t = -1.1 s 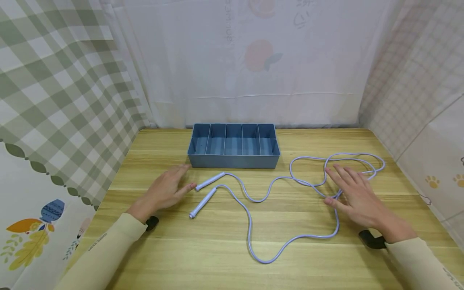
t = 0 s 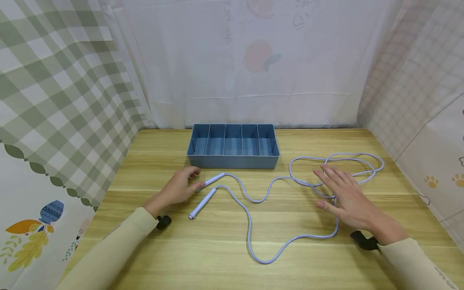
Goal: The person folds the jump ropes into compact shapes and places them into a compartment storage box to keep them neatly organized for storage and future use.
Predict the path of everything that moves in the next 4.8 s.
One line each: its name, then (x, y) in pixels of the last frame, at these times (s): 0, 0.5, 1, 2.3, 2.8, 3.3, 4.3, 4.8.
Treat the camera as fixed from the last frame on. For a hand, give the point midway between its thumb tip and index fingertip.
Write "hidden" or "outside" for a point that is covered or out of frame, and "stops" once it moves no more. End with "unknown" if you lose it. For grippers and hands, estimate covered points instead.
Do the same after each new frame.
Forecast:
right hand: (322, 188) (315, 188) (307, 188) (274, 199) (259, 205) (244, 205) (224, 202) (220, 202)

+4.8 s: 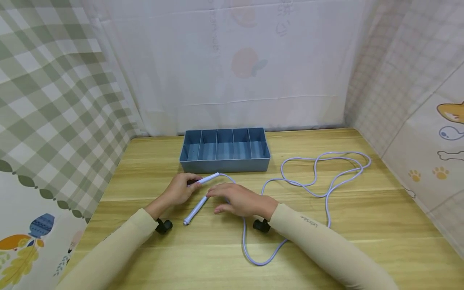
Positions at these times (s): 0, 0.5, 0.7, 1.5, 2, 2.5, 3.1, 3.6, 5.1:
light purple jump rope: (273, 180) (273, 180) (273, 179) (275, 180) (275, 180) (275, 180) (276, 181) (245, 182) (232, 184)
left hand: (205, 183) (205, 183) (204, 183) (210, 189) (210, 193) (212, 194) (207, 193) (199, 198) (220, 190)
right hand: (214, 206) (209, 208) (210, 208) (217, 194) (220, 191) (222, 189) (230, 188) (252, 185) (238, 207)

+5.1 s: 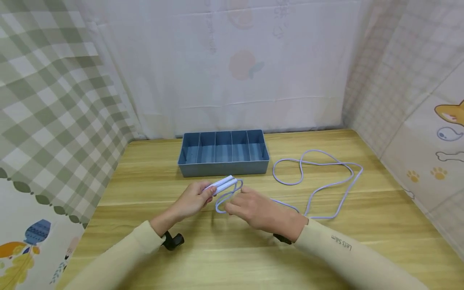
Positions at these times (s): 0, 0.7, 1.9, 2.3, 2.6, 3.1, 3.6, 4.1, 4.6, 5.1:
light purple jump rope: (231, 187) (236, 208) (229, 186) (230, 194) (236, 209) (239, 215) (239, 209) (232, 189) (231, 191) (237, 211)
left hand: (219, 193) (234, 213) (225, 186) (229, 196) (233, 209) (236, 215) (239, 215) (232, 196) (231, 195) (237, 214)
right hand: (237, 211) (234, 198) (238, 213) (241, 202) (241, 201) (243, 202) (242, 199) (240, 201) (242, 213) (244, 202)

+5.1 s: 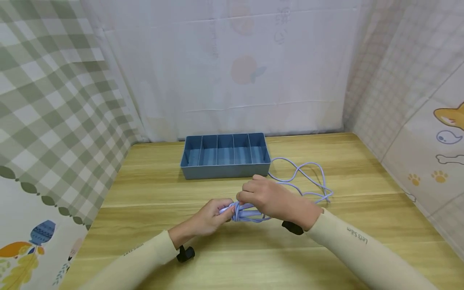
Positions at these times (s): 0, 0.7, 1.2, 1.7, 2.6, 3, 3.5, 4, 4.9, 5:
light purple jump rope: (239, 212) (243, 216) (235, 186) (233, 191) (242, 217) (245, 221) (242, 196) (234, 186) (242, 193) (242, 194)
left hand: (239, 215) (241, 219) (235, 194) (232, 193) (241, 220) (242, 224) (239, 204) (232, 192) (237, 197) (237, 197)
right hand: (246, 203) (249, 198) (246, 209) (249, 219) (252, 201) (249, 196) (247, 201) (245, 218) stops

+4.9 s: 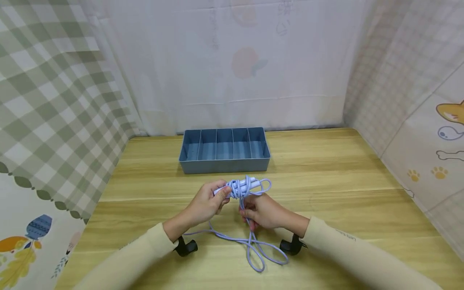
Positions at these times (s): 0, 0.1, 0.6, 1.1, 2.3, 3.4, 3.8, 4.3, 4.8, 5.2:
light purple jump rope: (241, 188) (242, 190) (233, 176) (232, 177) (240, 181) (230, 185) (244, 206) (249, 218) (238, 183) (233, 184)
left hand: (236, 193) (237, 194) (229, 184) (228, 183) (236, 188) (226, 191) (239, 210) (242, 220) (234, 191) (230, 189)
right hand: (245, 217) (246, 216) (245, 214) (247, 204) (248, 190) (247, 206) (250, 193) (247, 192) (248, 195) (250, 212)

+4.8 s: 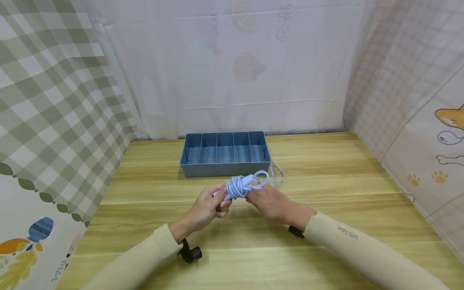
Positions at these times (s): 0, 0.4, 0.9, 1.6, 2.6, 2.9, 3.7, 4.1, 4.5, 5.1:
light purple jump rope: (239, 186) (234, 187) (233, 193) (247, 213) (241, 195) (234, 187) (227, 184) (236, 205) (240, 215) (241, 201)
left hand: (235, 194) (231, 192) (230, 197) (241, 218) (236, 203) (231, 194) (224, 189) (231, 208) (234, 217) (235, 207)
right hand: (249, 198) (251, 215) (250, 215) (252, 197) (254, 196) (251, 201) (248, 217) (255, 201) (256, 204) (254, 197)

